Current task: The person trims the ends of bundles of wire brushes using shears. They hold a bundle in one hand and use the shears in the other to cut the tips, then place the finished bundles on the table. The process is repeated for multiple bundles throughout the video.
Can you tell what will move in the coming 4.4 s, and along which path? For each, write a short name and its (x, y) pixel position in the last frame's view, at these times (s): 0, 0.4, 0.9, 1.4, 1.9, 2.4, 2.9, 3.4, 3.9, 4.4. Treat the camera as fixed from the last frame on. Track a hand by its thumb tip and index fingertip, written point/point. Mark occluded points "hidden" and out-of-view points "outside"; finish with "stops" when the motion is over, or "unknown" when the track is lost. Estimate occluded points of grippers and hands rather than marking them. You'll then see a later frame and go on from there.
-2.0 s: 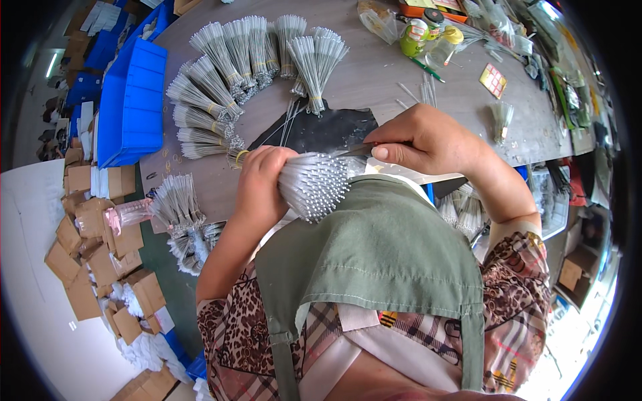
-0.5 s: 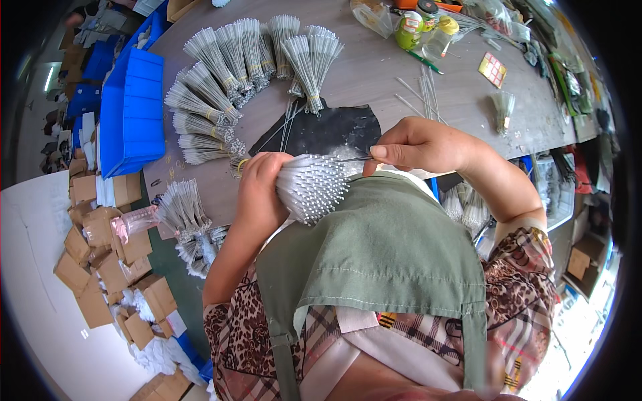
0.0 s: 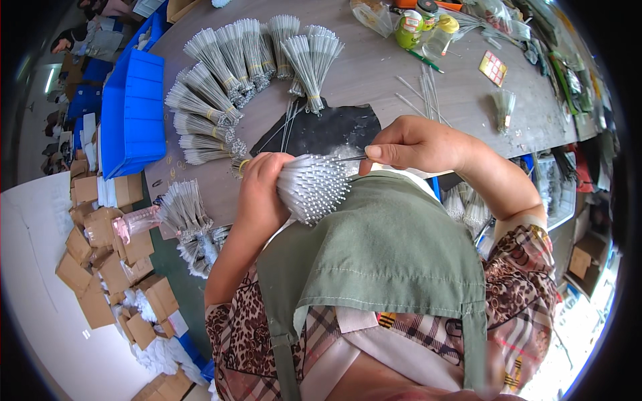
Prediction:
bundle of wire brushes: (304, 185) (304, 183) (293, 162) (297, 159) (301, 157) (302, 155) (301, 156) (275, 142) (273, 126) (268, 125)
red-handled shears: (359, 157) (356, 152) (333, 132) (328, 133) (324, 134) (323, 136) (320, 142) (316, 104) (279, 77) hidden
left hand: (299, 182)/(294, 165) (302, 181)/(301, 164) (307, 159)/(310, 142) (312, 160)/(310, 142) (306, 156)/(305, 141) (307, 158)/(302, 140) (305, 157)/(303, 143) (305, 171)/(276, 135) (289, 138)/(281, 116) (294, 139)/(281, 120)
right hand: (368, 155)/(370, 174) (368, 148)/(364, 166) (353, 131)/(335, 161) (346, 134)/(332, 163) (342, 135)/(330, 161) (338, 140)/(328, 162) (333, 143)/(325, 166) (327, 104)/(309, 123) (286, 88)/(274, 88) (270, 92)/(264, 92)

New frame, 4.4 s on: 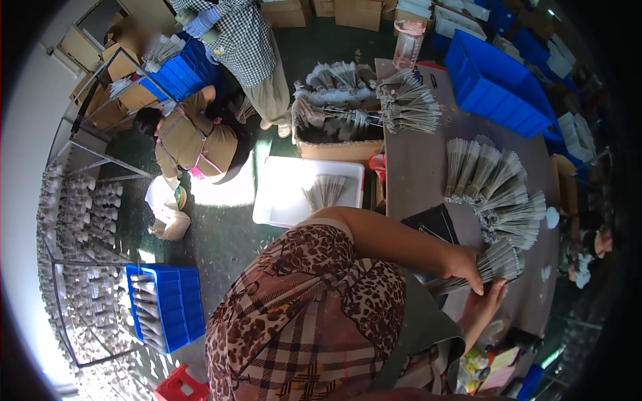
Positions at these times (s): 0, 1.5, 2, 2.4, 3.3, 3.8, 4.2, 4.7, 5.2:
bundle of wire brushes: (485, 269) (459, 278) (458, 294) (457, 291) (458, 281) (462, 270) (466, 273) (469, 274) (473, 274)
red-handled shears: hidden (493, 311) (491, 330) (487, 323) (503, 305) (502, 292) (504, 296) (507, 295) (511, 298)
left hand: (478, 295)/(485, 280) (450, 289)/(450, 285) (450, 304)/(451, 301) (447, 301)/(450, 298) (447, 296)/(452, 287) (451, 290)/(453, 281) (451, 294)/(453, 284) (451, 294)/(456, 283) (453, 293)/(460, 277)
right hand: (504, 283)/(500, 268) (479, 307)/(486, 298) (477, 320)/(479, 320) (479, 315)/(474, 316) (506, 304)/(488, 308) (493, 287)/(493, 280) (494, 290)/(495, 287) (502, 289)/(499, 287) (508, 290)/(501, 289)

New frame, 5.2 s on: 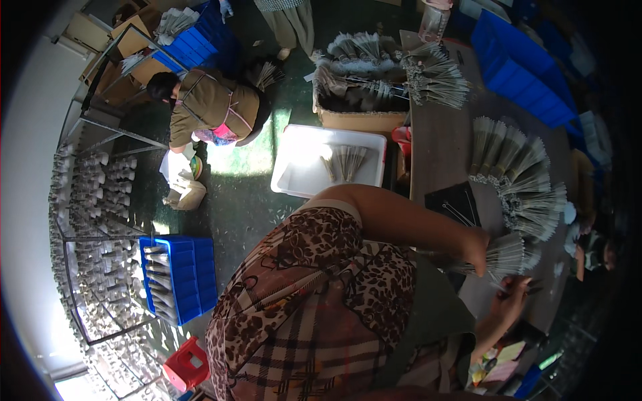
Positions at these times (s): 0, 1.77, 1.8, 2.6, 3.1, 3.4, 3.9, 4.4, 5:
bundle of wire brushes: (495, 258) (485, 269) (485, 270) (487, 273) (483, 272) (480, 271) stops
red-handled shears: (529, 289) (515, 309) (514, 311) (510, 313) (508, 305) (506, 307) (508, 300) (504, 298) (502, 310)
left hand: (474, 276)/(482, 260) (473, 281)/(478, 277) (471, 282)/(478, 277) (472, 279)/(476, 277) (469, 279)/(470, 278) stops
right hand: (526, 280)/(519, 277) (505, 296)/(502, 293) (504, 298)/(502, 295) (505, 302)/(500, 305) (502, 297)/(498, 294) (500, 297)/(494, 297) (509, 292)/(494, 292) (493, 285)/(487, 294) (494, 300)/(485, 303)

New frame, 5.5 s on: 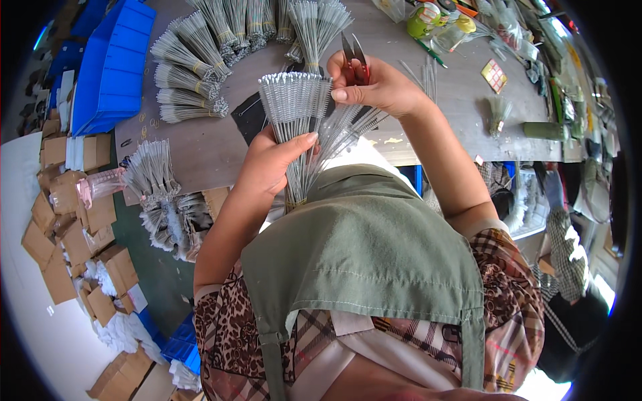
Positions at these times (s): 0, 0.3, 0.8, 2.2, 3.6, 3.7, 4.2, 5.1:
bundle of wire brushes: (301, 126) (303, 125) (301, 110) (287, 140) (322, 131) (323, 130) (321, 129) (327, 127)
red-handled shears: (355, 60) (359, 58) (340, 37) (290, 61) (296, 51) (300, 48) (307, 42) (314, 40)
left hand: (311, 134)/(310, 127) (316, 137)/(314, 125) (311, 116)/(312, 104) (299, 146)/(297, 135) (333, 136)/(330, 128) (336, 134)/(331, 126) (335, 131)/(331, 123) (343, 129)/(338, 116)
right hand: (335, 97)/(347, 90) (341, 94)/(344, 88) (326, 67)/(322, 55) (284, 79)/(288, 82) (306, 88)/(307, 79) (308, 88)/(309, 78) (328, 78)/(307, 72) (320, 77)/(308, 70)

